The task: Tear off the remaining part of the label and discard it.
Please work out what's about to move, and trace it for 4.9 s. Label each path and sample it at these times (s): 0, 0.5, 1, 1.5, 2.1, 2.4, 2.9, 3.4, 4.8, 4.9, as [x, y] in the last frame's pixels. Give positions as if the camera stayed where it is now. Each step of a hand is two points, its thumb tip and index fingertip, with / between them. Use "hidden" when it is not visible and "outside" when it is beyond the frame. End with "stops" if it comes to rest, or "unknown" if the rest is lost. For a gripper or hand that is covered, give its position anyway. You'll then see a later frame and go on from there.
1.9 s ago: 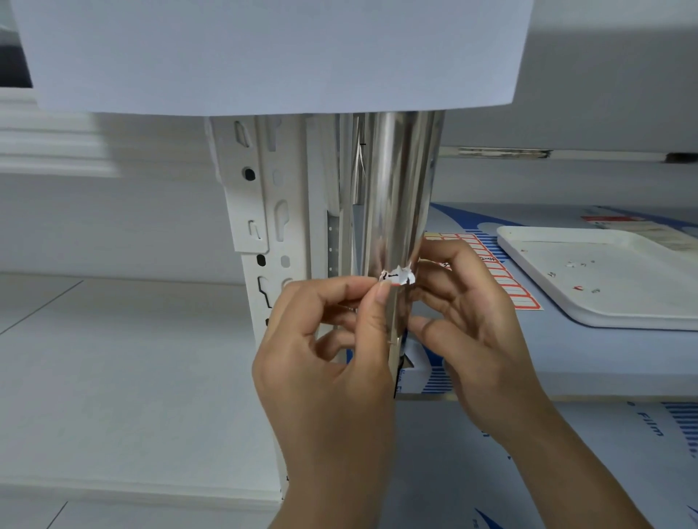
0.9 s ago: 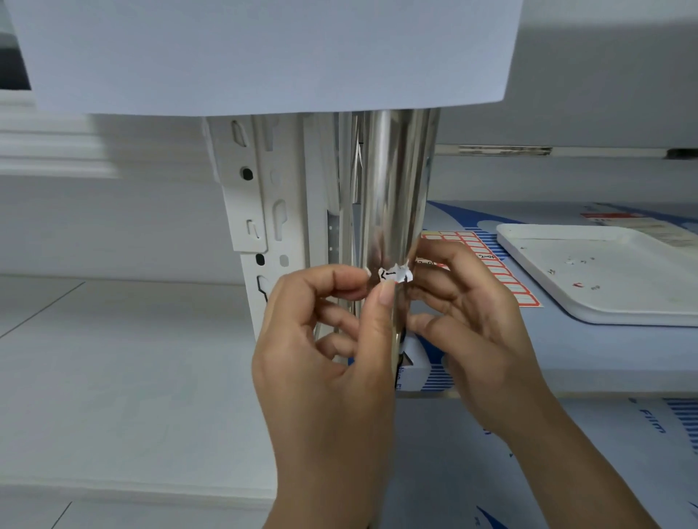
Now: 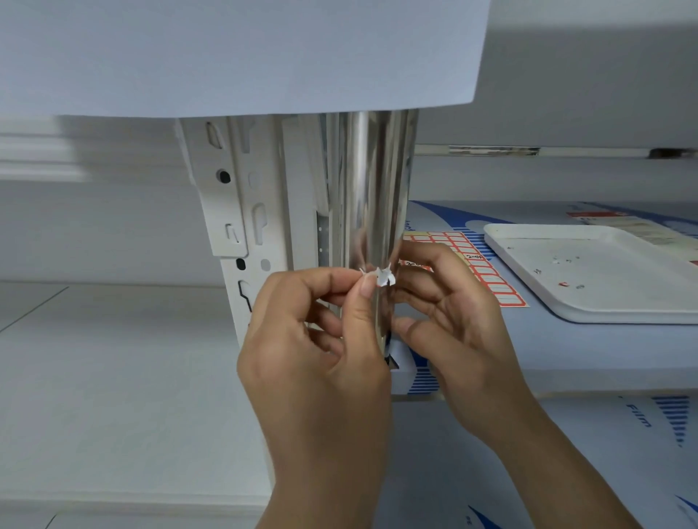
left hand: [373, 270]/[374, 277] [370, 280]/[364, 283] [380, 287]/[358, 276] [383, 298]/[360, 273] [387, 303]/[352, 280] [391, 301]/[339, 277] [388, 302]/[330, 271] [384, 302]/[327, 274] [385, 296]/[347, 280] [388, 295]/[364, 286]
right hand: [391, 319]/[382, 252] [394, 317]/[396, 239] [404, 282]/[398, 262] [402, 278]/[398, 261] [393, 284]/[399, 259] [404, 285]/[395, 270] [388, 286]/[391, 276] [385, 283]/[388, 283] [413, 276]/[404, 286] [417, 281]/[409, 291]

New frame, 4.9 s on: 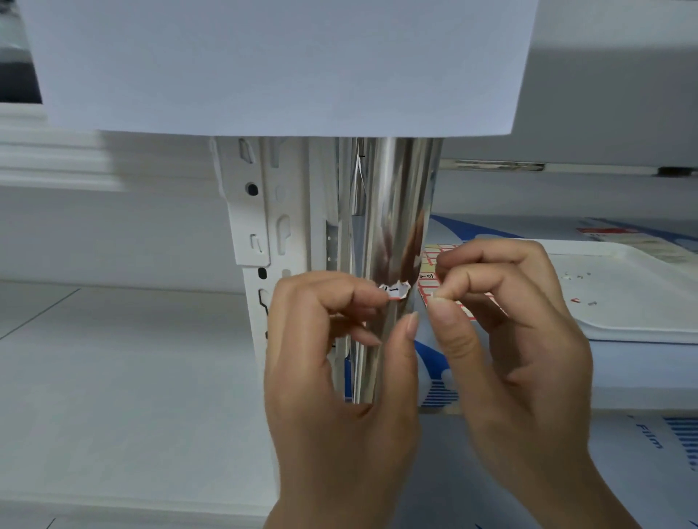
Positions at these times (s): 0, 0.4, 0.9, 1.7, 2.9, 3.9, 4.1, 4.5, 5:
tiny white label scrap: hidden [440, 303] [511, 309] hidden hidden hidden hidden hidden hidden
left hand: [409, 307]/[389, 299] [444, 311]/[440, 304] [506, 330]/[524, 319] [568, 315]/[583, 277] [561, 288]/[573, 257] [381, 304]/[352, 241] [387, 306]/[374, 241] [381, 305]/[364, 249] [388, 300]/[368, 251]
right hand: [438, 294]/[431, 304] [439, 307]/[436, 297] [506, 310]/[507, 305] [603, 244]/[600, 252] [581, 238]/[579, 247] [412, 305]/[425, 211] [405, 304]/[412, 221] [398, 302]/[410, 218] [406, 294]/[408, 216]

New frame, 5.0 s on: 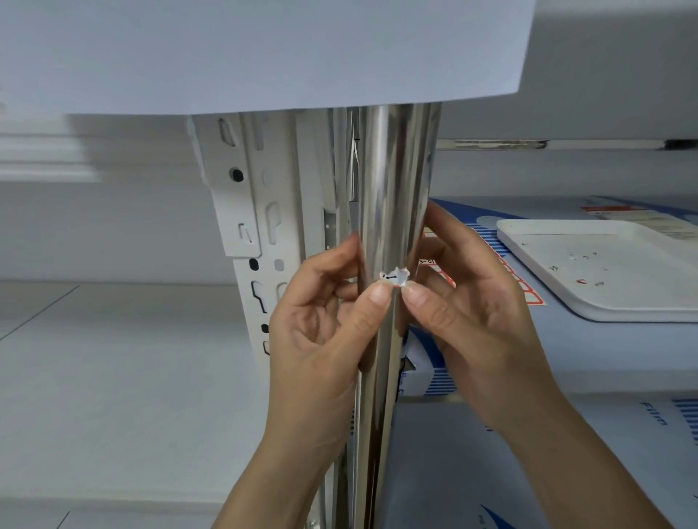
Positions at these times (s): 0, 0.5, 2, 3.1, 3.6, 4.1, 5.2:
tiny white label scrap: hidden hidden hidden [453, 316] [553, 269] [596, 250] hidden
left hand: [387, 289]/[365, 237] [371, 278]/[363, 236] [385, 276]/[385, 277] unknown
right hand: [405, 282]/[406, 199] [412, 285]/[405, 206] [422, 286]/[408, 215] [470, 309]/[429, 296] [552, 275]/[547, 275] [598, 236]/[587, 259] [586, 245]/[579, 226]

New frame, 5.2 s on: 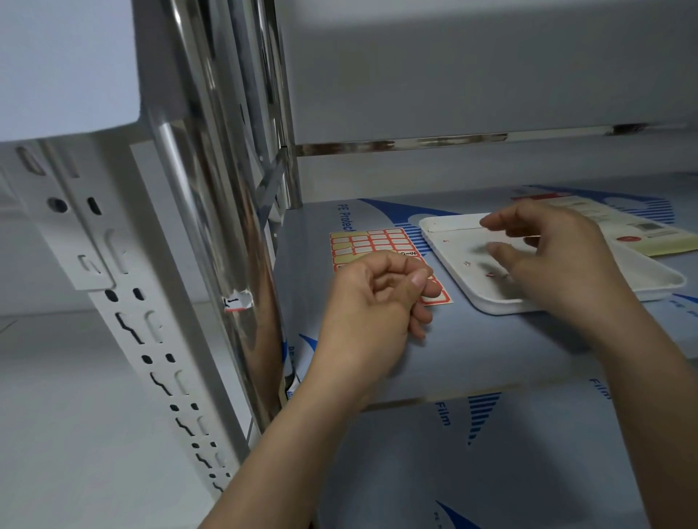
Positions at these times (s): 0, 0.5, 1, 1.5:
left hand: [417, 274]/[430, 279] [405, 271]/[428, 272] [395, 306]/[406, 277] [228, 325]/[173, 267]
right hand: [487, 239]/[480, 221] [464, 241]/[456, 222] [393, 271]/[364, 269] [265, 302]/[250, 230]

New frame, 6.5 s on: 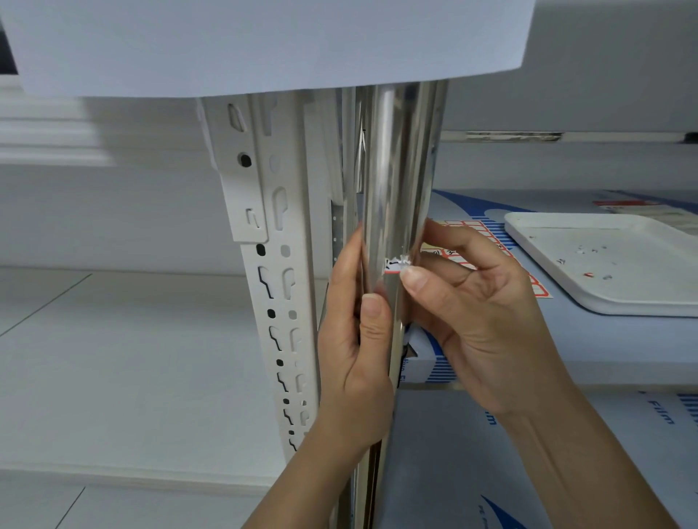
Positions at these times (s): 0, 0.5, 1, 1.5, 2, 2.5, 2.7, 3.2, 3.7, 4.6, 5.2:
right hand: [409, 268]/[400, 232] [413, 275]/[403, 234] [433, 238]/[409, 235] [444, 256]/[426, 248] [435, 255]/[404, 235] [435, 259]/[401, 235] [432, 259]/[404, 236] [431, 258]/[398, 235] [431, 260]/[405, 236] [428, 260]/[399, 237] [429, 256]/[403, 227]

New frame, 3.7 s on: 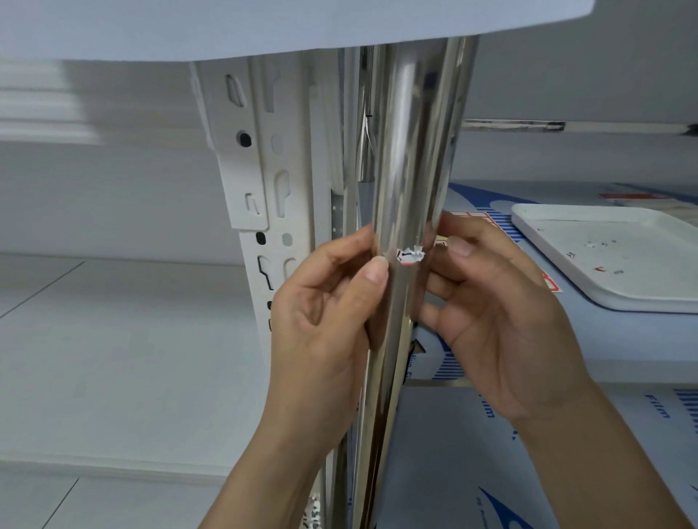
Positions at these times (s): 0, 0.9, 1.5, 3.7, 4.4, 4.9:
left hand: [376, 262]/[379, 233] [390, 268]/[383, 237] [386, 256]/[390, 245] [360, 275]/[373, 242] [373, 272]/[385, 226] [376, 262]/[383, 220]
right hand: [443, 251]/[416, 225] [440, 251]/[409, 227] [442, 246]/[414, 216] [430, 266]/[423, 265] [421, 249]/[418, 261] [424, 253]/[414, 265]

